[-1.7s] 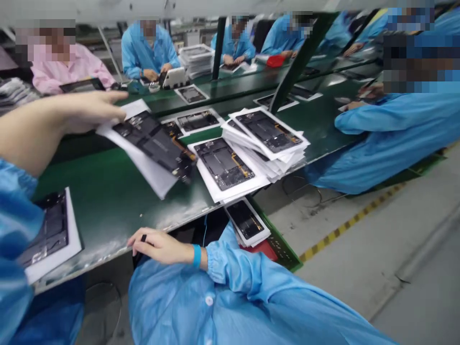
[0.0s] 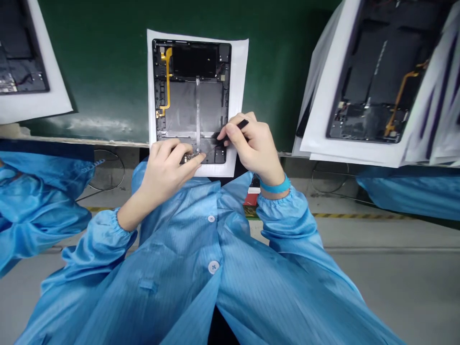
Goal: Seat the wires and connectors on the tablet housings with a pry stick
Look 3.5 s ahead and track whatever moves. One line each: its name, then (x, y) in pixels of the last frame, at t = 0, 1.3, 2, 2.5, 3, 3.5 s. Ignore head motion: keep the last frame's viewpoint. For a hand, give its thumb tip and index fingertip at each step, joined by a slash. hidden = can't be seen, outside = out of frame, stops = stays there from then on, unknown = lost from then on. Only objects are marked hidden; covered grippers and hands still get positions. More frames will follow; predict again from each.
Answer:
black tablet housing on white sheet: (192, 101) (201, 90) stops
left hand: (196, 162)/(202, 156) (204, 153)/(206, 150) (203, 154)/(205, 150) (202, 153)/(211, 148) stops

